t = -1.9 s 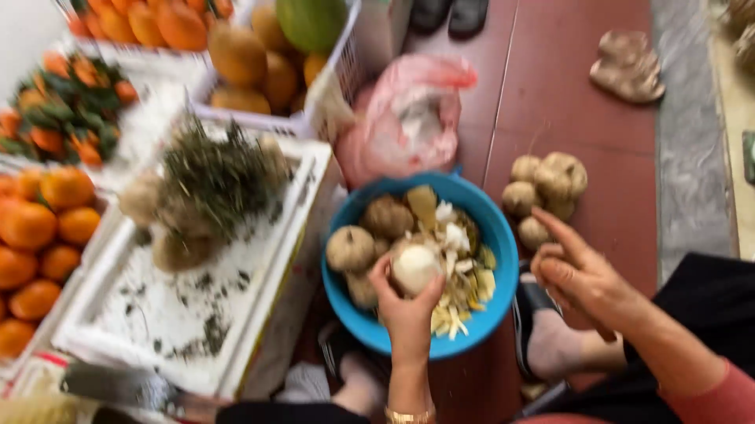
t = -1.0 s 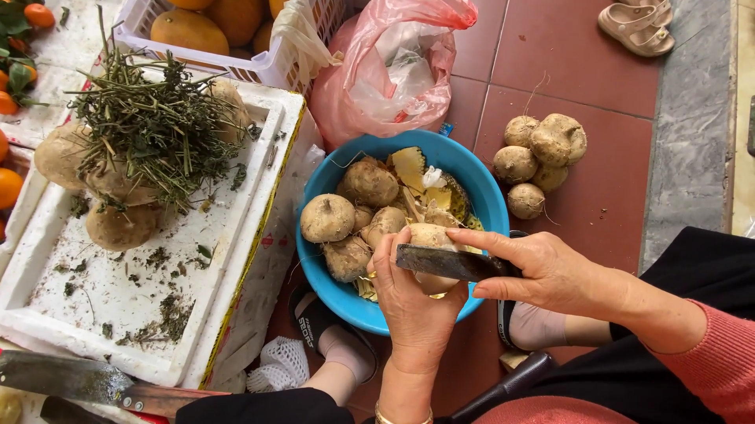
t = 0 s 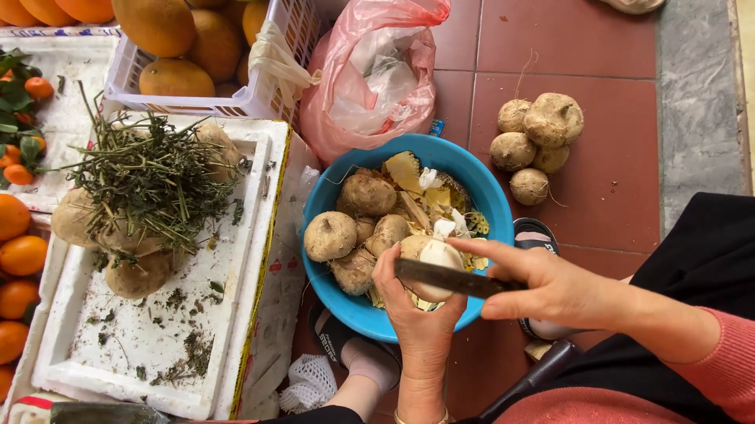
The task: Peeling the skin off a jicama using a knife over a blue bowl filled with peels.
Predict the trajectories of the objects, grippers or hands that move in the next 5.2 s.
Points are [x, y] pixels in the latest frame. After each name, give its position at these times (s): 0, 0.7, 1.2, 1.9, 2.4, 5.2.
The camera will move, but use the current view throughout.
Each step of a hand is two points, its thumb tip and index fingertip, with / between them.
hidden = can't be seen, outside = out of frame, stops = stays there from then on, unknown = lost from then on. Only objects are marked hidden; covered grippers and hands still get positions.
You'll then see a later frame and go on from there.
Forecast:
narrow knife with wooden handle: [493, 286] [482, 276] [487, 283] [503, 271] [502, 252] hidden
right hand: [485, 305]/[451, 241] [467, 299]/[445, 245] [482, 307]/[445, 246] [486, 256]/[459, 242] [490, 262]/[461, 226] unknown

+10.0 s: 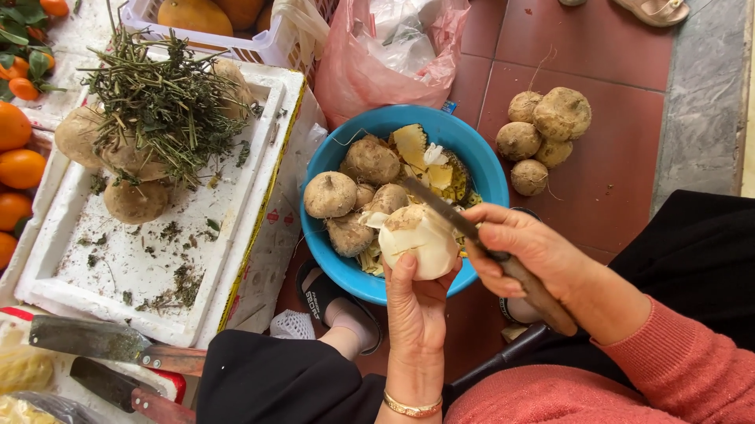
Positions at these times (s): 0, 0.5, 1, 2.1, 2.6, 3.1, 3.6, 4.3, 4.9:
partly peeled white jicama: [418, 241] [410, 250] [405, 248] [413, 261] [416, 269] [418, 271] [418, 277] [424, 272] [442, 284]
narrow knife with wooden handle: [486, 249] [490, 230] [466, 271] [472, 275] [465, 266] [485, 250] [501, 235] [474, 268] [515, 211]
left hand: [412, 253]/[401, 224] [392, 263]/[409, 237] [391, 263]/[412, 231] [418, 265]/[391, 241] [420, 272]/[398, 247] [417, 280]/[403, 247] [417, 290]/[399, 251] [432, 273]/[416, 246] [443, 300]/[423, 256]
right hand: [481, 230]/[460, 226] [478, 198]/[478, 213] [449, 283]/[423, 230] [457, 296]/[430, 234] [454, 276]/[431, 244] [473, 227]/[458, 228] [482, 204]/[476, 199] [458, 284]/[432, 243] [497, 191]/[481, 198]

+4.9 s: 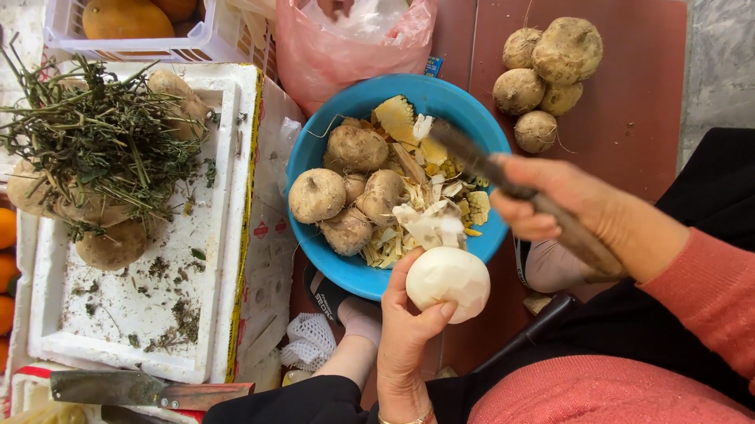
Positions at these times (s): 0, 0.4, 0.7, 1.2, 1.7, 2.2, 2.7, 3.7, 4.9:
partly peeled white jicama: [448, 284] [434, 283] [437, 287] [434, 293] [429, 301] [430, 307] [436, 314] [426, 269] [421, 265]
narrow knife with wooden handle: [521, 193] [495, 282] [491, 277] [488, 283] [529, 258] [506, 312] [496, 301] [490, 290] [499, 278]
left hand: [451, 305]/[424, 253] [433, 302]/[409, 251] [439, 307]/[417, 254] [435, 314]/[408, 256] [422, 331]/[404, 261] [419, 339]/[396, 273] [426, 347]/[398, 277] [454, 288]/[394, 240] [456, 293]/[382, 249]
right hand: [496, 173]/[479, 181] [497, 306]/[447, 248] [489, 297]/[450, 260] [487, 305]/[447, 262] [529, 270]/[465, 221] [502, 336]/[439, 265] [496, 317]/[449, 283] [474, 311]/[443, 245] [482, 268]/[449, 246]

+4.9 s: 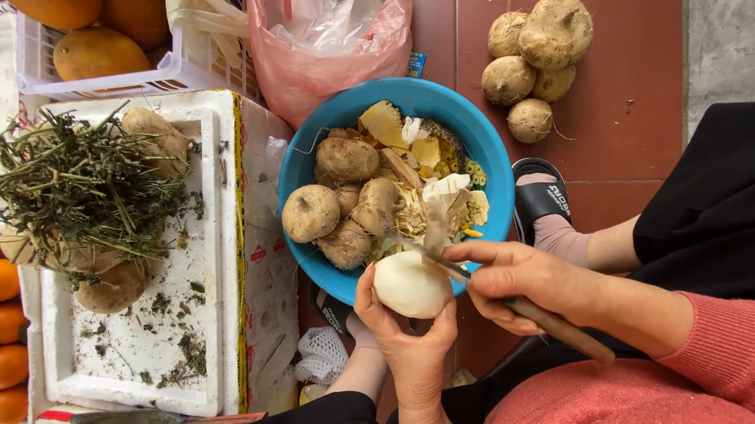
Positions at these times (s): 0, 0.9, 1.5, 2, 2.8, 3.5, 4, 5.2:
narrow knife with wooden handle: [493, 292] [469, 303] [465, 299] [485, 270] [483, 293] [473, 306] [460, 291] [486, 282]
left hand: [450, 312]/[372, 269] [445, 297]/[371, 269] [421, 297]/[372, 266] [410, 295]/[387, 266] [399, 296]/[387, 265] [383, 293]/[399, 258] [382, 301]/[392, 252] [380, 295]/[399, 263]
right hand: [475, 283]/[439, 261] [456, 320]/[422, 257] [448, 311]/[418, 263] [466, 261]/[433, 235] [453, 283]/[417, 260] [452, 325]/[421, 260] [444, 306]/[418, 267] [472, 282]/[432, 243]

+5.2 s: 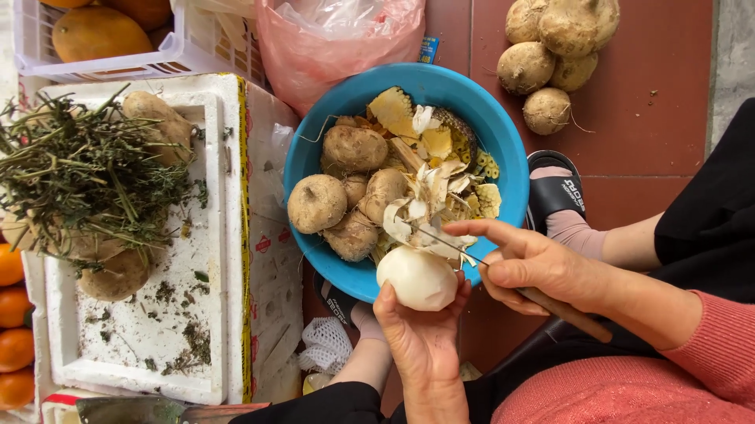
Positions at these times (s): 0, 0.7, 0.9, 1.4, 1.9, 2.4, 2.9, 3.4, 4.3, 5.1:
partly peeled white jicama: [416, 278] [427, 291] [424, 291] [423, 293] [424, 294] [435, 293] [428, 278] [405, 279] [409, 285] [417, 286]
narrow knife with wooden handle: [500, 273] [510, 278] [491, 300] [488, 293] [489, 293] [506, 282] [517, 272] [482, 297] [473, 288] [511, 245]
left hand: [390, 285]/[409, 252] [411, 305]/[407, 261] [410, 305]/[404, 259] [414, 311]/[405, 264] [430, 319]/[398, 266] [431, 336]/[405, 250] [430, 307]/[394, 258] [391, 298]/[374, 266] [397, 304]/[377, 278] [407, 310]/[383, 270]
right hand: [486, 274]/[444, 233] [493, 287]/[450, 258] [485, 317]/[444, 247] [474, 309]/[441, 257] [472, 300]/[447, 268] [497, 290]/[462, 266] [511, 269]/[471, 250] [470, 318]/[436, 235] [461, 295]/[422, 253] [487, 235]/[459, 214]

